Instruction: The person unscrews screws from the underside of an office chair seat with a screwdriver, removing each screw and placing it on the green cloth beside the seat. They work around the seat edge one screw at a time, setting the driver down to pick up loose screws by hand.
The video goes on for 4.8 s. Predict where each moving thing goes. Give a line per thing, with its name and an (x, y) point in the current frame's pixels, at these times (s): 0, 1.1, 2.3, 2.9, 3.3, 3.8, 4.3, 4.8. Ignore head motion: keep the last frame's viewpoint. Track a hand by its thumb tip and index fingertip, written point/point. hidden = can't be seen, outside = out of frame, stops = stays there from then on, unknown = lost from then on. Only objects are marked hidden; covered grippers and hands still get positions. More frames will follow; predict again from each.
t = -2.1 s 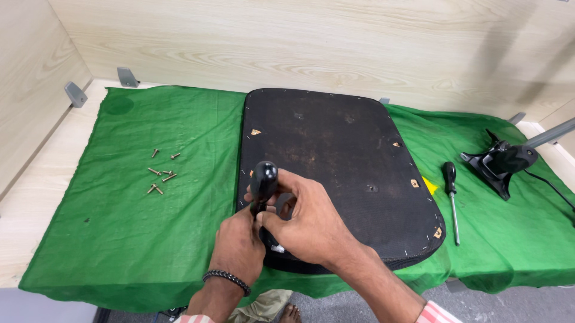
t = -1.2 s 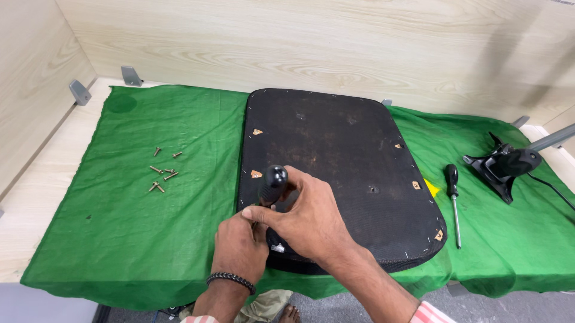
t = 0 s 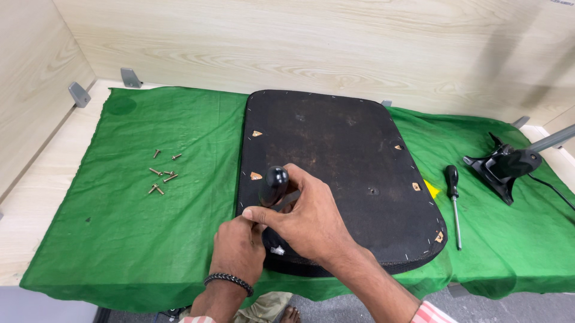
left hand: (258, 223)/(258, 228) (260, 221)/(264, 219) (262, 223)/(261, 220) (261, 227)/(263, 224) (263, 225)/(258, 226) (263, 227)/(261, 228) (258, 223)/(260, 222) (254, 223)/(253, 214)
right hand: (251, 214)/(271, 201) (254, 212)/(262, 200) (255, 210)/(263, 201) (262, 211)/(264, 176) (256, 208)/(274, 179) (263, 213)/(255, 180) (256, 217)/(261, 173) (250, 208)/(262, 168)

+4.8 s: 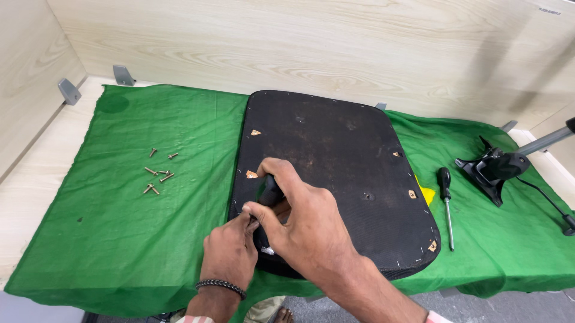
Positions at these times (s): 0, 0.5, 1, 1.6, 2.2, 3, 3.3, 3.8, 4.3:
black-handled screwdriver: (270, 193) (265, 186) (262, 189) (260, 191) (287, 200) (378, 218) (400, 200) (406, 184) (412, 169)
left hand: (251, 223)/(249, 214) (249, 240)/(246, 215) (258, 240)/(244, 222) (250, 242)/(242, 225) (244, 238)/(236, 233) (246, 220)/(230, 208) (271, 201)/(230, 182) (261, 186)/(216, 196) (254, 180)/(216, 200)
right hand: (250, 209)/(264, 168) (256, 205)/(261, 170) (254, 207)/(263, 171) (249, 207)/(265, 171) (273, 208)/(298, 176) (378, 203)/(376, 214) (387, 199)/(389, 209) (401, 189)/(411, 194) (405, 176)/(417, 180)

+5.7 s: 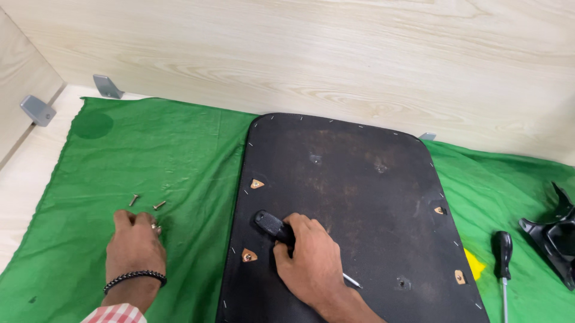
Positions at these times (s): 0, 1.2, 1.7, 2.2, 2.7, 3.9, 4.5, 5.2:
black-handled screwdriver: (281, 231) (281, 229) (282, 230) (285, 234) (320, 255) (449, 292) (457, 294) (442, 283)
bunch of three metal screws: hidden (161, 201) (159, 202) (199, 200) (275, 237) (395, 262) (399, 253) (399, 253)
left hand: (155, 229)/(151, 224) (158, 203)/(150, 197) (160, 199)/(148, 199) (206, 195)/(201, 183) (285, 235)/(288, 219) (388, 266)/(388, 242) (383, 275)/(373, 264) (387, 276)/(371, 260)
right hand: (281, 244)/(284, 228) (279, 240)/(286, 230) (279, 241)/(286, 231) (281, 244)/(289, 235) (314, 265)/(327, 246) (452, 306)/(452, 276) (459, 308)/(455, 275) (441, 297)/(447, 268)

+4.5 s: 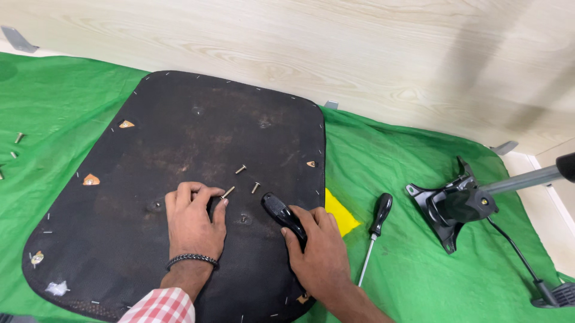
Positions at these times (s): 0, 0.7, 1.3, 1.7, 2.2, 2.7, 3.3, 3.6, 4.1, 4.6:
black-handled screwdriver: (288, 221) (281, 213) (220, 227) (211, 227) (155, 198) (103, 174) (97, 167) (116, 171) (185, 188) (264, 214)
metal screw: outside outside outside outside outside outside outside (21, 137) (155, 156) (234, 187)
left hand: (226, 204)/(221, 194) (232, 205)/(222, 192) (188, 217)/(184, 203) (178, 219)/(159, 185) (145, 205)/(124, 169) (27, 180)/(12, 165) (9, 164)/(8, 160) (45, 141)/(37, 135) (171, 164)/(171, 154) (239, 191)/(240, 183)
right hand: (285, 231)/(292, 205) (276, 224)/(289, 200) (220, 242)/(228, 214) (209, 241)/(220, 215) (150, 209)/(164, 187) (95, 184)/(116, 167) (89, 178)/(110, 159) (102, 180)/(123, 165) (174, 197)/(192, 181) (254, 222)/(274, 205)

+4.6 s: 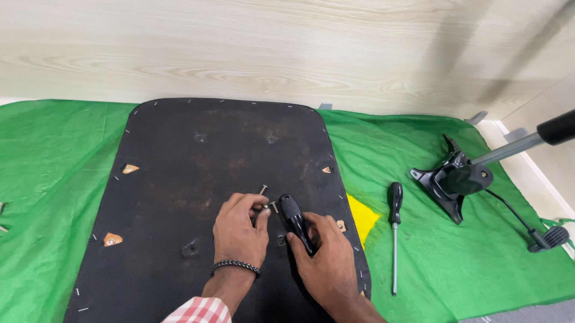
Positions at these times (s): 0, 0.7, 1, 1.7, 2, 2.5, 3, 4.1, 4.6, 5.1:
black-handled screwdriver: (297, 226) (330, 247) (329, 244) (331, 225) (335, 226) (340, 228) (339, 226) (363, 195) (395, 160) (396, 171)
metal screw: (267, 207) (313, 226) (313, 218) (337, 184) (350, 176) (356, 161) stops
left hand: (268, 209)/(266, 201) (289, 222)/(289, 214) (287, 218)/(285, 209) (322, 191)/(326, 184) (330, 185)/(331, 177) (332, 172)/(329, 164) (333, 172)/(332, 166) stops
right hand: (290, 236)/(304, 216) (324, 243)/(329, 237) (323, 240)/(327, 241) (330, 222)/(323, 229) (334, 228)/(328, 232) (338, 238)/(337, 238) (338, 240)/(335, 238) (356, 204)/(356, 193) (380, 171)/(384, 160) (380, 174)/(390, 158)

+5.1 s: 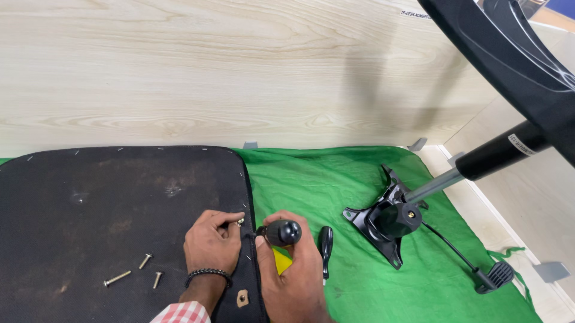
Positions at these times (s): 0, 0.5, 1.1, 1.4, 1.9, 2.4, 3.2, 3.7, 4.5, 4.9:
black-handled screwdriver: (278, 232) (274, 238) (267, 224) (270, 218) (273, 214) (274, 211) (252, 204) (259, 183) (248, 202) (246, 181)
left hand: (236, 224)/(241, 218) (241, 226)/(241, 221) (239, 226)/(236, 223) (240, 226)/(237, 222) (240, 225)/(239, 220) (238, 227)/(239, 219) (237, 220)/(237, 220) (240, 222)/(240, 219) (237, 223)/(236, 232) (239, 220)/(237, 213)
right hand: (259, 239)/(270, 218) (253, 240)/(263, 224) (251, 228)/(260, 210) (251, 227)/(261, 210) (251, 223)/(264, 207) (253, 219)/(266, 206) (235, 218)/(245, 214) (242, 204)/(248, 183) (226, 216)/(246, 211) (238, 206)/(235, 186)

